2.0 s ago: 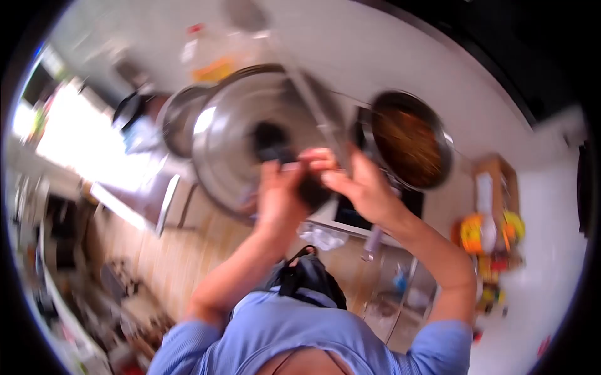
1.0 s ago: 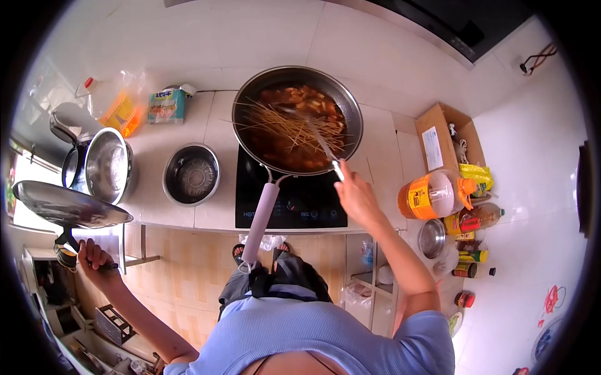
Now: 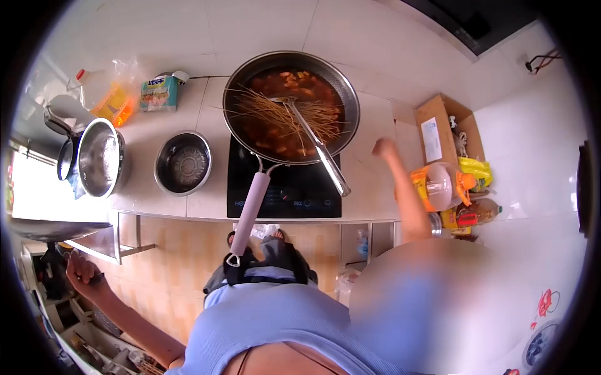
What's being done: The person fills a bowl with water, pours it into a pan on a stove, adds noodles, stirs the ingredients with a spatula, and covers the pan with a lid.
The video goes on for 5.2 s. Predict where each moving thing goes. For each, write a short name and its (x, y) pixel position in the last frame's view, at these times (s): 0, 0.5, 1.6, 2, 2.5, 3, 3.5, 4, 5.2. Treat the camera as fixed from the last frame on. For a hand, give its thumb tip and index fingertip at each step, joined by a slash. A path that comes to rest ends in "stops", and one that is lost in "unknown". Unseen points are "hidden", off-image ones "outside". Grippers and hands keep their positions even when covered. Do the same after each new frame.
steel pan lid with black handle: (56, 230) (55, 253) (66, 182) (70, 176) (65, 196) (65, 194) (65, 186) (66, 184) (61, 195)
long metal spatula: (313, 139) (313, 139) (322, 134) (341, 131) (317, 97) (321, 116) (308, 92) (328, 88) (307, 69)
left hand: (69, 260)/(74, 267) (77, 288)/(80, 293) (80, 220)/(80, 224) (83, 215)/(83, 218) (80, 235)/(79, 234) (80, 233)/(79, 235) (79, 226)/(79, 229) (80, 226)/(80, 229) (77, 237)/(77, 238)
right hand: (372, 151)/(377, 146) (383, 116)/(386, 117) (379, 179)/(352, 154) (385, 175)/(378, 149) (356, 130)/(349, 109) (369, 137)/(350, 121) (351, 119)/(341, 101) (377, 126)/(368, 104) (346, 78)/(334, 66)

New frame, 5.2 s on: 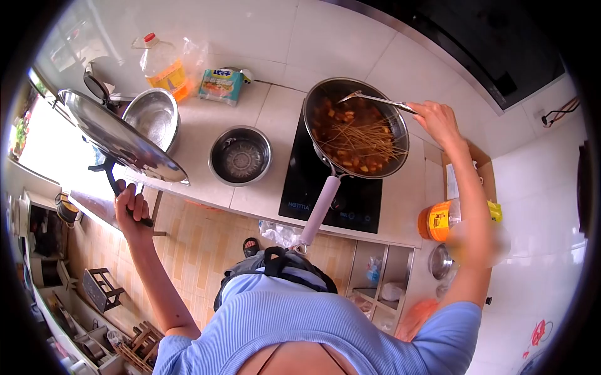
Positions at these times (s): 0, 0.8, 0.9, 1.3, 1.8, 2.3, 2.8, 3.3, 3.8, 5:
steel pan lid with black handle: (122, 138) (134, 132) (135, 131) (133, 133) (128, 136) (132, 133) (128, 137) (126, 142) (129, 139) (127, 136)
long metal spatula: (383, 101) (409, 140) (422, 147) (401, 143) (414, 126) (419, 143) (426, 127) (399, 146) (392, 153) (404, 145)
left hand: (127, 189)/(125, 190) (137, 182)/(133, 184) (137, 181)/(134, 184) (135, 182)/(133, 184) (131, 186)/(129, 185) (134, 185)/(132, 182) (131, 188)/(129, 185) (130, 193)/(128, 192) (131, 191)/(129, 189) (129, 188)/(127, 184)
right hand: (418, 116)/(412, 105) (456, 159)/(448, 146) (465, 167)/(458, 153) (437, 166)/(431, 152) (447, 152)/(444, 138) (460, 161)/(453, 148) (460, 153)/(458, 141) (441, 176)/(438, 166) (430, 182)/(424, 183) (429, 176)/(431, 165)

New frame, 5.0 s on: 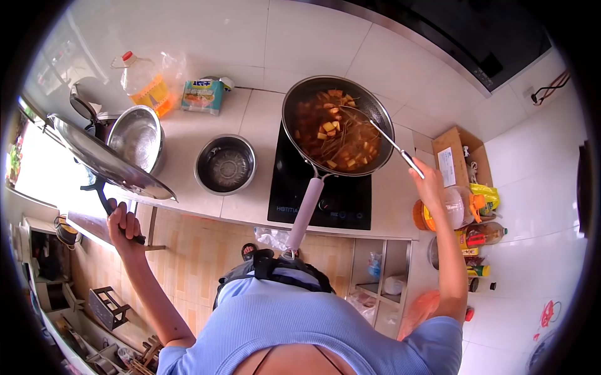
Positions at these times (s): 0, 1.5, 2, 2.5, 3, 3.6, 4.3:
steel pan lid with black handle: (110, 158) (124, 149) (121, 153) (122, 149) (118, 155) (124, 147) (123, 146)
long metal spatula: (387, 138) (373, 142) (384, 132) (380, 112) (379, 136) (368, 152) (394, 151)
left hand: (117, 208)/(115, 204) (128, 201)/(126, 196) (125, 202)/(123, 198) (125, 197)/(124, 194) (123, 205)/(120, 201) (128, 198)/(124, 193) (126, 197)/(124, 192)
right hand: (415, 167)/(417, 156) (420, 171)/(419, 171) (416, 167)/(416, 153) (407, 143)/(407, 127) (426, 165)/(419, 149) (415, 174)/(410, 176) (424, 183)/(428, 177)

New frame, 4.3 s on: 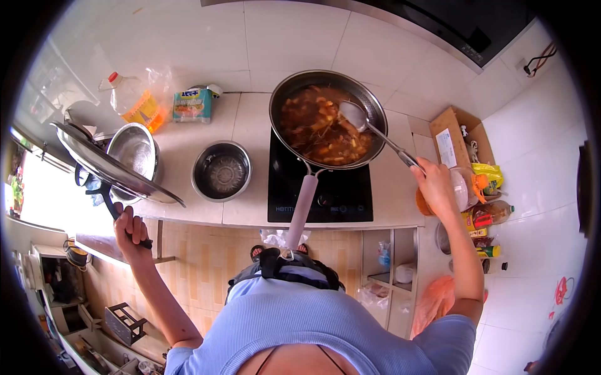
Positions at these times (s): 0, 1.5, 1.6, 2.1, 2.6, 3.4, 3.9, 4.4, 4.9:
steel pan lid with black handle: (116, 166) (119, 164) (119, 164) (126, 154) (132, 151) (119, 156) (130, 144) (124, 155) (129, 154)
long metal spatula: (384, 138) (365, 139) (381, 142) (385, 153) (354, 139) (370, 144) (386, 141) (360, 99) (380, 125)
left hand: (123, 214)/(121, 210) (127, 214)/(125, 209) (128, 213)/(127, 208) (131, 206)/(131, 201) (136, 203)/(134, 197) (126, 210)/(125, 204) (133, 198)/(132, 193) (128, 208)/(127, 205) (131, 205)/(130, 202)
right hand: (419, 168)/(423, 161) (403, 153)/(399, 165) (419, 157)/(417, 165) (430, 200)/(430, 183) (384, 158)/(380, 170) (397, 158)/(397, 171) (439, 172)/(431, 153) (396, 127)/(395, 113) (443, 139)/(433, 124)

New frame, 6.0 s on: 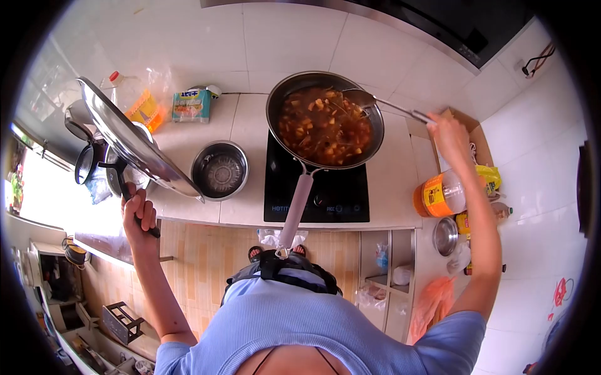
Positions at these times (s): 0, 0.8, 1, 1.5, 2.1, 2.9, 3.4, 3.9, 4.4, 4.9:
steel pan lid with black handle: (137, 140) (134, 146) (124, 144) (100, 115) (314, 79) (333, 120) (330, 120) (329, 120) (318, 117) (318, 117)
long metal spatula: (394, 107) (384, 109) (370, 135) (364, 165) (406, 198) (418, 232) (417, 228) (416, 226) (340, 196) (223, 170)
left hand: (135, 196)/(134, 192) (127, 200)/(125, 196) (115, 193)/(114, 193) (77, 159)/(78, 160) (290, 72)/(284, 72) (337, 114)/(329, 113) (335, 115)/(328, 114) (335, 115)/(325, 113) (202, 168)/(187, 167) (205, 188)/(210, 189)
right hand: (432, 128)/(432, 119) (421, 165)/(426, 153) (394, 188)/(399, 190) (377, 211)/(382, 213) (382, 239)/(380, 247) (398, 273)/(394, 275) (396, 270)/(392, 274) (392, 270)/(390, 272) (328, 281)/(328, 285) (207, 244)/(211, 248)

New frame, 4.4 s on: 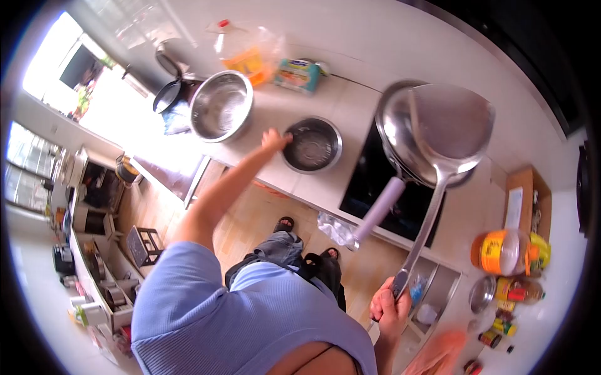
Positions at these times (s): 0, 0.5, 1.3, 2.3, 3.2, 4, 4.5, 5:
long metal spatula: (432, 211) (330, 144) (285, 123) (268, 131) (238, 129) (241, 126) (245, 131) (241, 132)
small steel bowl: (312, 144) (313, 140) (194, 105) (202, 86) (187, 68) (181, 66) (182, 79) (188, 84)
left hand: (294, 137)/(279, 131) (291, 156)/(296, 159) (179, 111)/(182, 112) (188, 95)/(182, 80) (169, 84)/(167, 62) (166, 83)/(160, 61) (172, 100)/(164, 81) (176, 100)/(170, 81)
right hand: (388, 288)/(385, 292) (287, 208)/(288, 214) (269, 173)/(270, 180) (254, 174)/(257, 182) (241, 172)/(250, 177) (243, 169)/(253, 175) (245, 177)/(253, 183) (242, 175)/(252, 180)

